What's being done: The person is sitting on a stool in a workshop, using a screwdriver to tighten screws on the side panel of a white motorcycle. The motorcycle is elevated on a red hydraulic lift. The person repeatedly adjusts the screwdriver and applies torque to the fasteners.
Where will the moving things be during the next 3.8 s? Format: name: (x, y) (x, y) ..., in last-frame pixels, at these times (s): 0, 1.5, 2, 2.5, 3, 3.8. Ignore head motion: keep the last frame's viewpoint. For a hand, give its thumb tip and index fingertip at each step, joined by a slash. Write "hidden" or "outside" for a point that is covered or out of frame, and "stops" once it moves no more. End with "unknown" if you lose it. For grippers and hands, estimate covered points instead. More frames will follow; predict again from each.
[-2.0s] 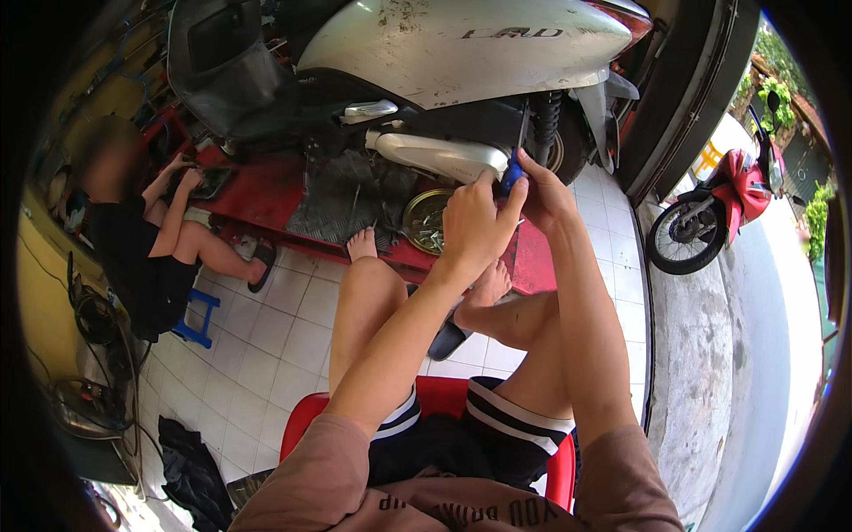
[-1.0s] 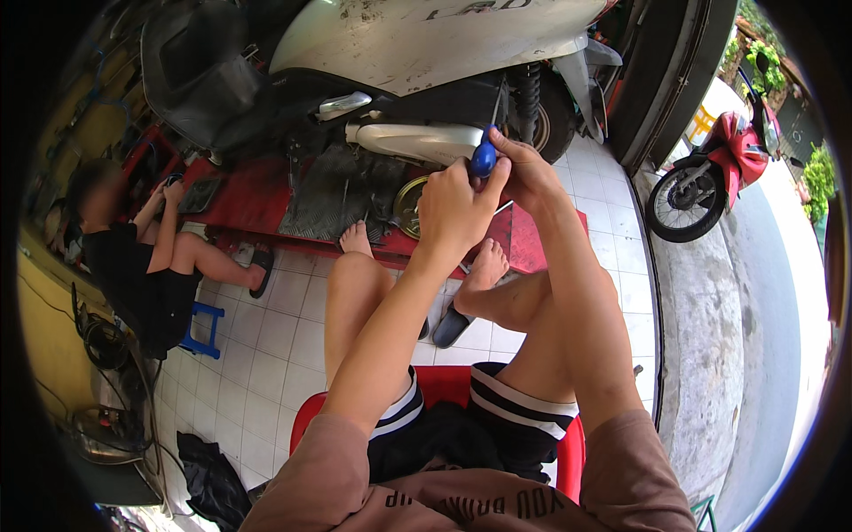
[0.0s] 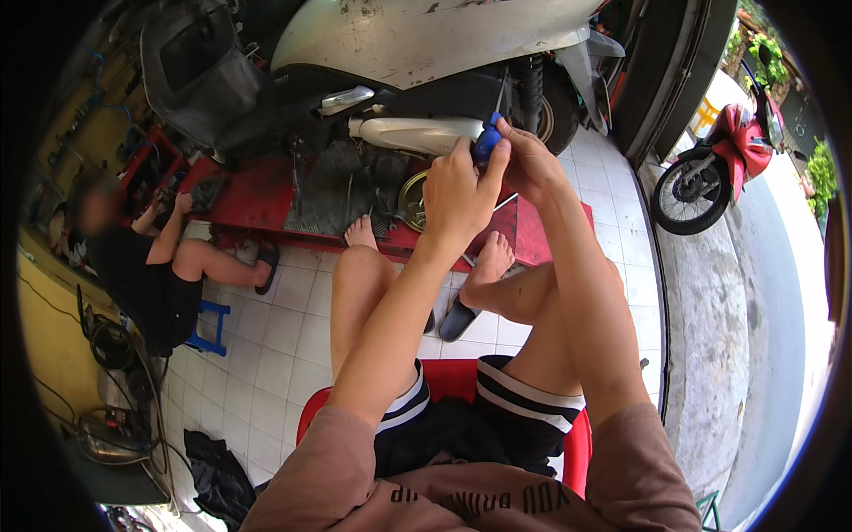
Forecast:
blue-handled screwdriver: (491, 129) (491, 132) (495, 131) (502, 137) (497, 126) (481, 143)
left hand: (508, 144)/(487, 161) (501, 146)/(482, 166) (502, 150)/(483, 142) (505, 167)/(480, 137) (505, 159)/(468, 131) (483, 170)/(462, 140)

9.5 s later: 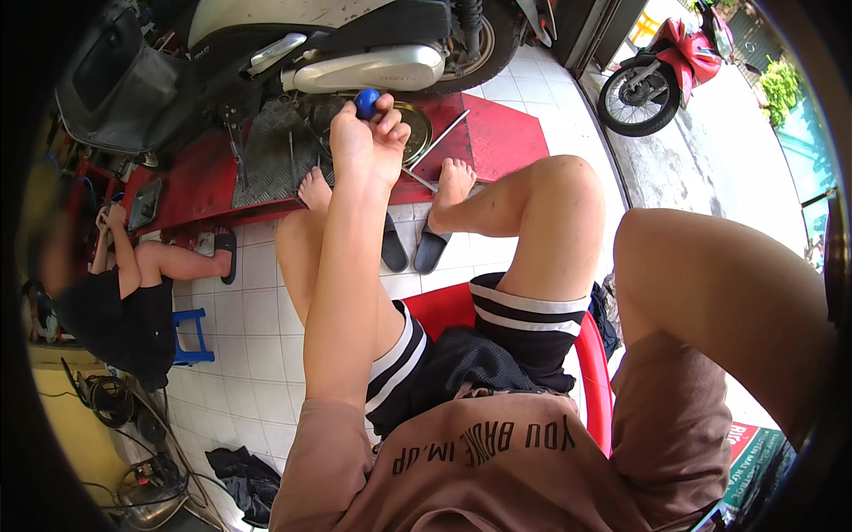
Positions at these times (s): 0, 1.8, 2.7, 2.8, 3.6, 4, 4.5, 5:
blue-handled screwdriver: (367, 102) (394, 138) (474, 124) (456, 128) (410, 159) (403, 165) (405, 162) (412, 163)
left hand: (356, 96)/(372, 95) (418, 156)/(411, 172) (447, 187)/(444, 172) (430, 171)/(438, 164) (369, 138)/(373, 127) (366, 136)/(366, 133) (366, 137)/(366, 140) (365, 138)/(371, 145)
right hand: (718, 520)/(696, 490) (429, 148)/(421, 159) (465, 152)/(457, 151) (460, 158)/(456, 159) (433, 182)/(437, 174) (430, 194)/(431, 181) (437, 178)/(442, 171) (433, 179)/(441, 162)

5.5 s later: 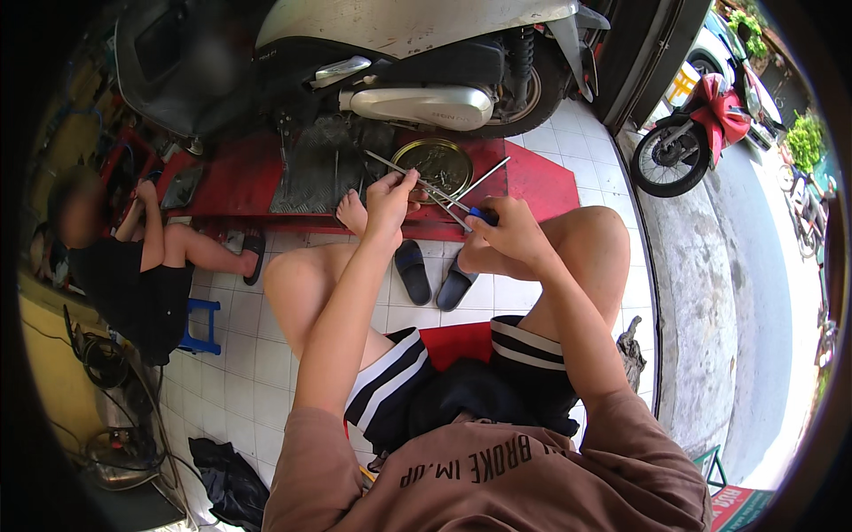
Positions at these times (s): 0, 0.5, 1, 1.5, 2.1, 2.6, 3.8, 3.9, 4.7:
blue-handled screwdriver: (455, 202) (460, 208) (445, 203) (474, 95) (460, 75) (428, 90) (448, 85) (460, 82) (510, 173)
left hand: (414, 171)/(420, 179) (421, 171)/(425, 181) (409, 165)/(414, 175) (421, 164)/(428, 169) (429, 162)/(433, 165) (429, 163)/(433, 166) (422, 164)/(428, 171) (417, 175)/(421, 183) (411, 198)/(406, 196)
right hand: (472, 219)/(478, 212) (470, 234)/(478, 219) (469, 227)/(473, 218) (492, 105)/(499, 105) (474, 78)/(486, 86) (438, 101)/(459, 113) (445, 89)/(461, 86) (449, 93)/(467, 91) (539, 172)/(541, 167)

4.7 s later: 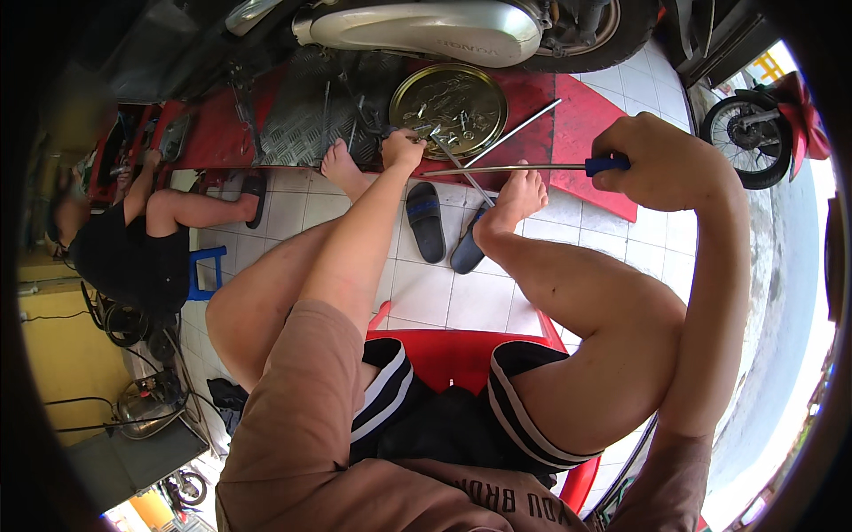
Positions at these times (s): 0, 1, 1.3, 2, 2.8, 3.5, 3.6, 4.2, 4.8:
blue-handled screwdriver: (559, 166) (548, 163) (505, 65) (421, 179) (487, 149) (549, 106) (562, 90) (565, 64) (558, 66)
left hand: (425, 141)/(419, 137) (264, 24)/(256, 30) (252, 7)/(252, 8) (180, 99)/(193, 90) (366, 27)/(368, 22) (557, 4)/outside (571, 4)/outside (577, 8)/outside (545, 43)/(553, 85)
right hand: (608, 183)/(612, 166) (582, 174)/(585, 166) (554, 104)/(557, 108) (482, 208)/(489, 184) (521, 218)/(524, 183) (560, 155)/(568, 131) (574, 137)/(577, 115) (574, 94)/(578, 77) (568, 47)/(547, 42)

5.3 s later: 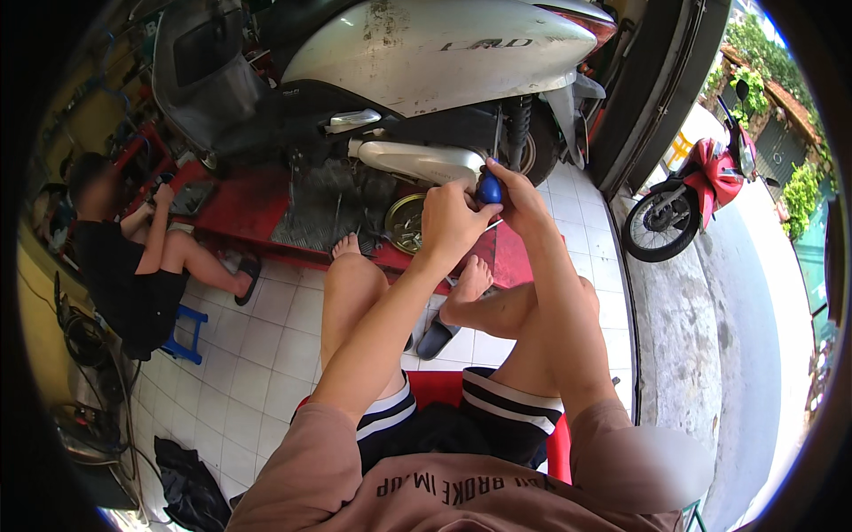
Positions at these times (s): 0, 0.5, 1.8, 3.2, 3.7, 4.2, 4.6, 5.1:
left hand: (494, 205)/(479, 200) (487, 202)/(502, 181) (491, 195)/(492, 171) (496, 193)/(497, 182) (490, 198)/(490, 180) (497, 200)/(496, 178) (501, 199)/(490, 177) (503, 198)/(490, 181)

